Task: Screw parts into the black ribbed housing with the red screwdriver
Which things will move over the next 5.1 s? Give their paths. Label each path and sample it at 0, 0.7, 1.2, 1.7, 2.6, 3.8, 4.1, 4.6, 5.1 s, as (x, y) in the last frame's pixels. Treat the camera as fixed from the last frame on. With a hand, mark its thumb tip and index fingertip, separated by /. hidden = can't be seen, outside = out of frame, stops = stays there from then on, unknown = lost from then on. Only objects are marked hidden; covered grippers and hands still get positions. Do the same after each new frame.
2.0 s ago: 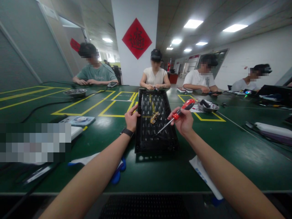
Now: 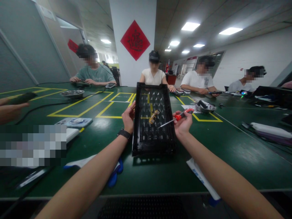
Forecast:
black ribbed housing: (153, 118) (153, 117) (154, 117) (153, 122) (151, 130) stops
red-handled screwdriver: (180, 116) (179, 116) (180, 116) (160, 123) (167, 119) (178, 119) (174, 124) (170, 128) (170, 128)
small tan circuit board: (154, 117) (154, 116) (154, 116) (153, 118) (153, 127) hidden hidden (156, 124) (156, 124)
left hand: (130, 108)/(136, 102) (129, 106)/(135, 100) (136, 109)/(136, 101) (138, 112)/(137, 106) (140, 120)/(138, 116) (153, 142)/(156, 142) (160, 133)/(162, 134) (162, 129)/(162, 130) (153, 118)/(154, 118)
right hand: (186, 112)/(179, 113) (187, 111)/(179, 112) (186, 111)/(179, 112) (163, 121)/(158, 121) (170, 115)/(166, 117) (174, 114)/(174, 116) (170, 123)/(174, 124) (162, 118)/(161, 127) (156, 141)/(159, 140)

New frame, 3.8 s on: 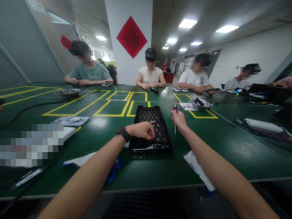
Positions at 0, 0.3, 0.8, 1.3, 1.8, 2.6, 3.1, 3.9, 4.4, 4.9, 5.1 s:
red-handled screwdriver: (176, 116) (171, 121) (167, 123) stops
left hand: (151, 139)/(154, 139) (158, 130)/(159, 131) (160, 126)/(160, 127) (151, 116)/(152, 116) (158, 128)/(160, 128) (162, 137)/(165, 135) (162, 134)/(165, 133) (161, 135)/(166, 135) (161, 133)/(165, 134) (160, 139)/(159, 139) (158, 139)/(155, 141)
right hand: (172, 111)/(172, 114) (167, 121)/(171, 121) (160, 115)/(158, 125) (154, 138)/(156, 137) (162, 130)/(165, 127) (163, 127)/(162, 126) (164, 123)/(163, 126) (165, 122)/(163, 124) (165, 121)/(163, 121) stops

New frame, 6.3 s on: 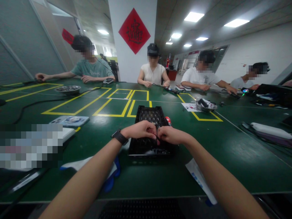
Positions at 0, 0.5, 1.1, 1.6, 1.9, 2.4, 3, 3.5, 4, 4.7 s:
red-handled screwdriver: (169, 123) (178, 117) (162, 120) (166, 116) (169, 116) (166, 118) (167, 118) (167, 117) (169, 117) (180, 120)
left hand: (157, 139)/(156, 137) (160, 133)/(161, 131) (160, 132)/(160, 130) (160, 133)/(160, 130) (159, 135)/(155, 139) (150, 145)/(153, 144) (145, 149)/(152, 142) (151, 141)/(153, 138) (156, 132)/(153, 131) (153, 124)/(152, 125)
right hand: (163, 136)/(160, 140) (175, 115)/(178, 117) (162, 118)/(161, 118) (167, 114)/(166, 114) (171, 112)/(171, 110) (169, 114)/(168, 113) (169, 114)/(168, 113) (171, 113)/(169, 113) (173, 112)/(172, 112) (179, 111)/(174, 114)

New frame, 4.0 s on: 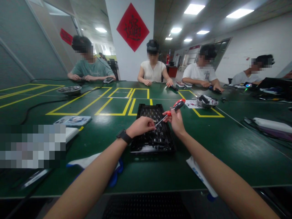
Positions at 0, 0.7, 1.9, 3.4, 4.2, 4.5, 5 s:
black ribbed housing: (151, 128) (151, 128) (151, 128) (157, 123) stops
red-handled screwdriver: (169, 114) (179, 115) (175, 124) stops
small tan circuit board: (152, 124) (152, 125) (153, 124) (149, 141) stops
left hand: (156, 129)/(154, 128) (154, 121)/(153, 122) (153, 127)/(157, 124) (142, 119)/(141, 113) (144, 118)/(143, 112) stops
right hand: (173, 109)/(172, 109) (179, 108)/(175, 111) (156, 128)/(156, 124) (154, 142)/(153, 140) (153, 141)/(153, 139) stops

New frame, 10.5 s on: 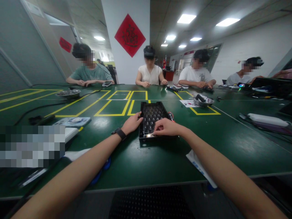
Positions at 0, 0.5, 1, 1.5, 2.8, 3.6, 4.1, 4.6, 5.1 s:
left hand: (143, 118)/(142, 112) (143, 118)/(142, 112) (143, 118)/(142, 112) (143, 118)/(142, 112) (143, 118)/(142, 112) (143, 118)/(142, 112) (143, 118)/(142, 112) (143, 118)/(142, 112) (148, 120)/(147, 119)

